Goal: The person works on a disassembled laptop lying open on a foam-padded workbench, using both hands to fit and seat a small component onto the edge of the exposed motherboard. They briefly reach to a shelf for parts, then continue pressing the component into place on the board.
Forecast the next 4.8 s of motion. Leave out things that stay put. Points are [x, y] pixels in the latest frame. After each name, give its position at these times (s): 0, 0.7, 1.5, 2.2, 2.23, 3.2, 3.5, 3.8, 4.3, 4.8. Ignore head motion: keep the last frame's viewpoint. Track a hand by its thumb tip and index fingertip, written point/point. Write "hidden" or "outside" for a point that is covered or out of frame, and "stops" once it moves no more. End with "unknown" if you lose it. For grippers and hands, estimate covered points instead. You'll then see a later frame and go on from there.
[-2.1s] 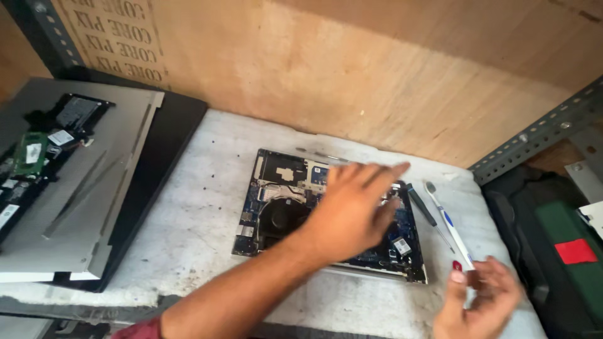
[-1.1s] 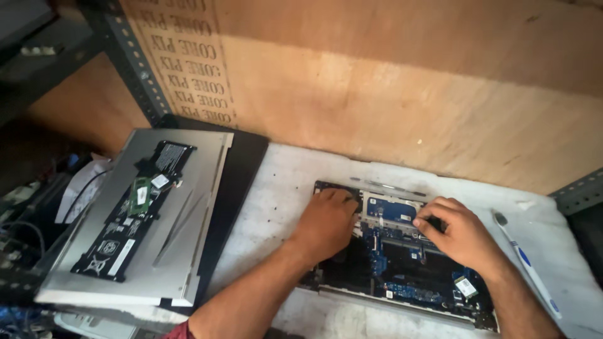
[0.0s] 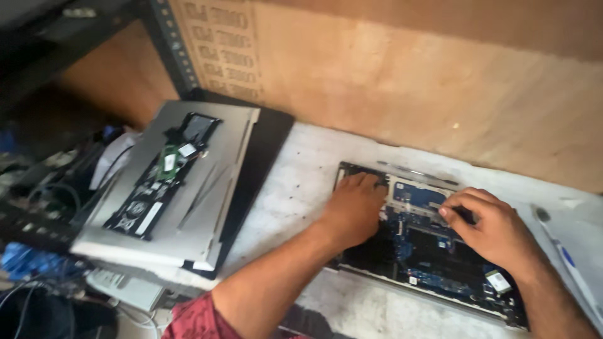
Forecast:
left hand: [371, 212]/[381, 198] [391, 177]/[375, 175] [200, 156]/[167, 129] [271, 145]/[262, 129] [283, 145]/[279, 132] [323, 166]/[321, 163] [312, 166]/[309, 164] [330, 166]/[323, 162] [439, 233]/[439, 230] [431, 237]/[438, 231]
right hand: [444, 213]/[446, 209] [431, 212]/[437, 206] [429, 207]/[436, 203] [445, 200]/[452, 198] [450, 197]/[457, 195] [492, 185]/[497, 187] [461, 220]/[453, 211] [458, 229]/[443, 221] [456, 228]/[451, 219] [464, 227]/[456, 220]

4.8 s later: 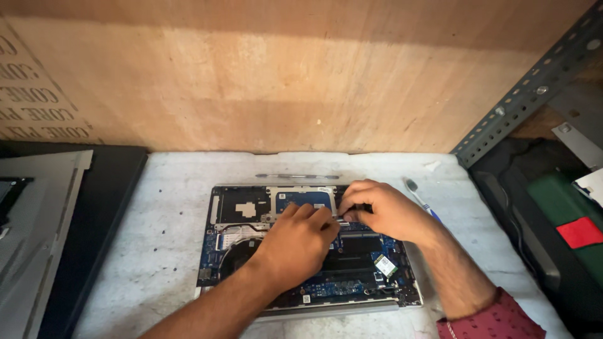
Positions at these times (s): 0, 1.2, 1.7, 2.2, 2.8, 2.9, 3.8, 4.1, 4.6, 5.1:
left hand: [322, 241]/[327, 234] [334, 220]/[332, 222] [332, 221]/[333, 222] [333, 223]/[335, 223] [333, 214]/[338, 220] stops
right hand: [351, 220]/[343, 215] [349, 219]/[349, 216] [347, 222]/[343, 216] [348, 222]/[347, 216] [356, 232]/[347, 225] [357, 233]/[346, 226] [350, 224]/[347, 218] stops

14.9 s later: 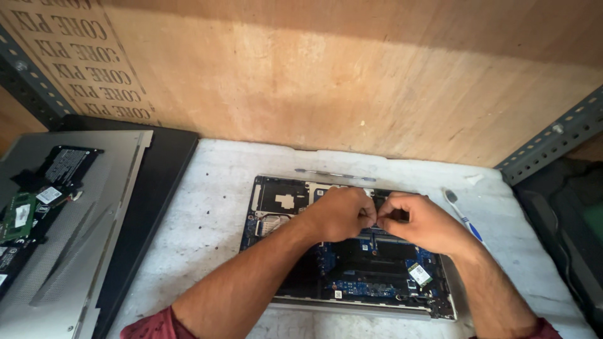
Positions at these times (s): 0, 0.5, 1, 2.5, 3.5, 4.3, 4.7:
right hand: [380, 226]/[380, 224] [381, 225]/[384, 221] [383, 227]/[385, 221] [382, 227]/[384, 223] [384, 225]/[387, 224] [391, 227]/[384, 224] [388, 238]/[385, 231]

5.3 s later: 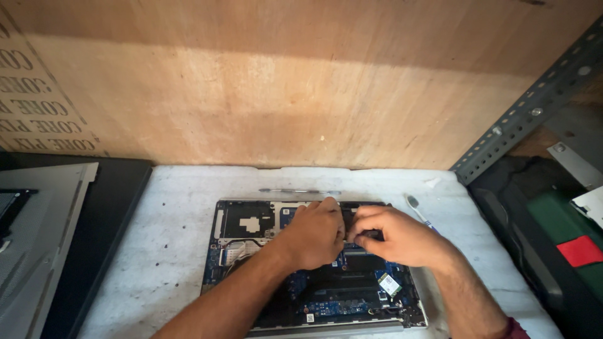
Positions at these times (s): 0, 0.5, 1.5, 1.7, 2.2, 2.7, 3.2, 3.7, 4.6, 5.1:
right hand: [360, 245]/[352, 243] [357, 243]/[353, 240] [358, 238]/[353, 239] [358, 238]/[351, 236] [350, 234]/[350, 230] [350, 242]/[347, 233] [349, 247]/[354, 240] [348, 244]/[348, 237] [346, 248]/[352, 243] [352, 245]/[349, 239]

